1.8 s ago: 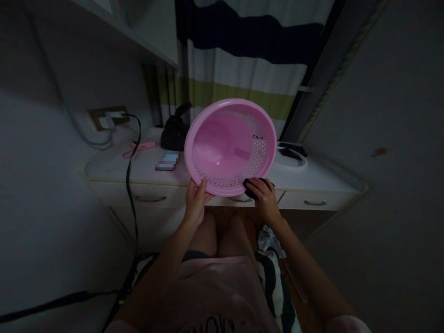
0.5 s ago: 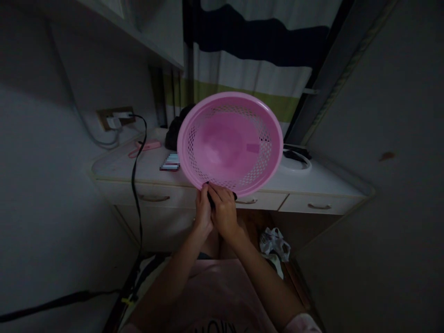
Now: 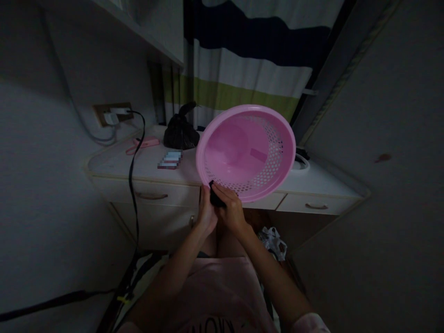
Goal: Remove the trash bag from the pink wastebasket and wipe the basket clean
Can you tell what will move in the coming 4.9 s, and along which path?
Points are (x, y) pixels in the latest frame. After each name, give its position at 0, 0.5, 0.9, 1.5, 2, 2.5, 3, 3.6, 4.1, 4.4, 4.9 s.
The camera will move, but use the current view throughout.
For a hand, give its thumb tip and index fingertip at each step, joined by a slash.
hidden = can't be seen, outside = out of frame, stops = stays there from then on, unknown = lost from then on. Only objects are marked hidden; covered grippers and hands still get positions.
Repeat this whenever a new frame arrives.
pink wastebasket: (246, 154) (242, 149) (249, 153) (237, 148) (233, 149) (234, 148) (232, 146) (234, 145) (235, 148) stops
black wiping cloth: (217, 197) (208, 196) (203, 185) (216, 201) (249, 201) (226, 203) (245, 200) (259, 195) (230, 203) (259, 192) (245, 200)
left hand: (204, 186)/(215, 181) (196, 190)/(209, 183) (203, 190)/(211, 181) (195, 185)/(207, 180) (211, 185)/(208, 180) (213, 185)/(211, 181) (213, 184)/(211, 180) (211, 181)/(207, 176) stops
right hand: (225, 204)/(211, 185) (216, 201)/(203, 184) (212, 193)/(201, 172) (220, 202)/(207, 191) (252, 203)/(236, 195) (234, 208)/(221, 194) (247, 208)/(236, 191) (260, 205)/(249, 189) (235, 211)/(224, 195) (259, 201)/(252, 186) (249, 207)/(239, 192)

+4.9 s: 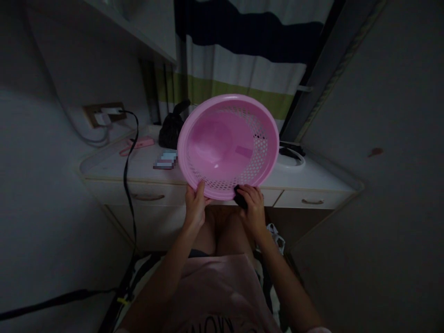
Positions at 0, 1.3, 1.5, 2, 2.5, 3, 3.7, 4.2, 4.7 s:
pink wastebasket: (228, 147) (228, 149) (228, 147) (225, 146) (223, 146) (228, 147) (222, 143) (226, 144) (238, 151)
black wiping cloth: (241, 198) (228, 202) (226, 201) (232, 199) (246, 192) (222, 200) (228, 195) (222, 199) (206, 187)
left hand: (205, 180)/(201, 176) (206, 182)/(200, 176) (204, 182)/(199, 176) (205, 181)/(200, 175) (202, 180)/(197, 174) (207, 181)/(202, 176) (205, 179)/(198, 173) (203, 178)/(201, 175) (192, 178)/(207, 174)
right hand: (245, 205)/(236, 190) (232, 208)/(225, 193) (228, 208)/(221, 194) (235, 205)/(227, 190) (247, 201)/(237, 187) (226, 208)/(216, 191) (232, 204)/(219, 188) (228, 206)/(212, 190) (208, 195)/(199, 173)

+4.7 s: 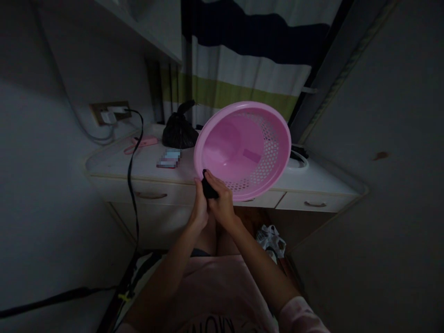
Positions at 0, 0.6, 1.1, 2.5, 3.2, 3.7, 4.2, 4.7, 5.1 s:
pink wastebasket: (242, 152) (240, 142) hidden (224, 142) (235, 151) (232, 147) (227, 142) (224, 140) (229, 141)
black wiping cloth: (210, 188) (209, 183) (199, 177) (232, 197) (226, 200) (255, 188) (230, 195) (241, 190) (233, 194)
right hand: (212, 195)/(203, 173) (213, 190)/(204, 169) (207, 184)/(195, 167) (231, 199)/(222, 189) (219, 205)/(222, 189) (250, 191)/(246, 183) (228, 200)/(221, 190) (243, 195)/(233, 183) (237, 200)/(225, 188)

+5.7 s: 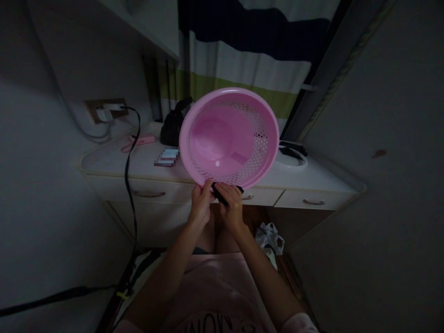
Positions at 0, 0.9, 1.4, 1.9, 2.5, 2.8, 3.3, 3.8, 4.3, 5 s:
pink wastebasket: (229, 140) (231, 136) (236, 140) (232, 141) (232, 140) (245, 152) (224, 144) (223, 144) (230, 147) (231, 147)
black wiping cloth: (222, 194) (204, 182) (222, 190) (210, 183) (241, 187) (227, 192) (240, 189) (225, 195) (260, 182) (272, 175)
left hand: (214, 178)/(211, 179) (191, 177)/(205, 172) (192, 177)/(211, 177) (214, 186)/(220, 182) (211, 177)/(211, 177) (219, 183)/(218, 183) (208, 185)/(210, 184) (212, 187)/(212, 187) (215, 188)/(215, 186) (216, 189)/(216, 187)
right hand: (223, 198)/(214, 186) (204, 184)/(193, 171) (225, 195)/(214, 181) (209, 186)/(197, 172) (245, 192)/(232, 184) (225, 197)/(216, 185) (241, 196)/(229, 188) (225, 201)/(213, 189) (260, 191)/(247, 180) (272, 183)/(258, 173)

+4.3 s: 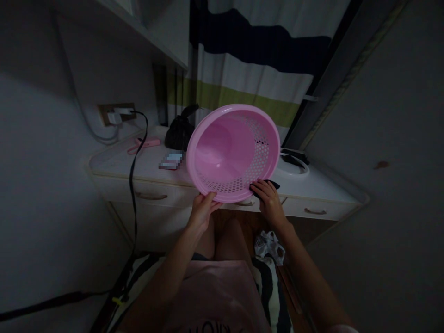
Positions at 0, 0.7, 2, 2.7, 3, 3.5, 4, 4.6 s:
pink wastebasket: (233, 154) (235, 154) (242, 159) (238, 153) (235, 151) (243, 150) (240, 153) (243, 156)
black wiping cloth: (262, 189) (274, 183) (237, 205) (217, 197) (231, 203) (215, 189) (231, 201) (231, 200)
left hand: (217, 194)/(217, 192) (218, 194)/(218, 192) (224, 197)/(224, 195) (205, 185)/(217, 184) (195, 184)/(222, 186) (193, 187)/(218, 184) (213, 185)/(219, 189) (220, 185)/(218, 189)
right hand: (262, 198)/(249, 187) (273, 190)/(260, 180) (239, 218)/(229, 198) (215, 202)/(208, 184) (230, 210)/(222, 196) (212, 192)/(211, 172) (232, 208)/(223, 191) (232, 211)/(221, 193)

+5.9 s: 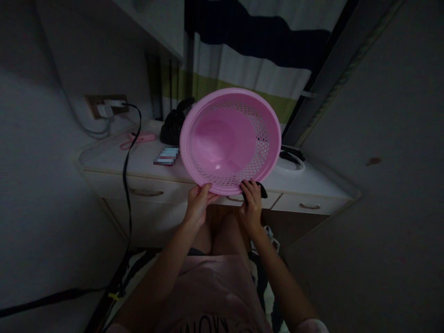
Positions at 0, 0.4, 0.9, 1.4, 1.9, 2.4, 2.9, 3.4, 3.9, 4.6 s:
pink wastebasket: (230, 142) (219, 137) (218, 135) (217, 135) (231, 141) (238, 142) (221, 140) (205, 139) (221, 144) (222, 146)
black wiping cloth: (253, 191) (236, 191) (216, 191) (226, 189) (209, 190) (217, 190) (207, 183) (215, 188) (236, 188) (241, 187)
left hand: (213, 184)/(215, 184) (212, 184)/(212, 184) (204, 177)/(212, 179) (196, 176)/(213, 176) (195, 176)/(210, 176) (201, 178)/(209, 182) unknown
right hand: (246, 203)/(239, 184) (234, 204)/(227, 180) (218, 199)/(207, 179) (230, 201)/(217, 181) (212, 200)/(205, 177) (217, 198)/(212, 175) (206, 187)/(200, 169) (218, 196)/(206, 184) (239, 199)/(230, 181) (246, 199)/(233, 182)

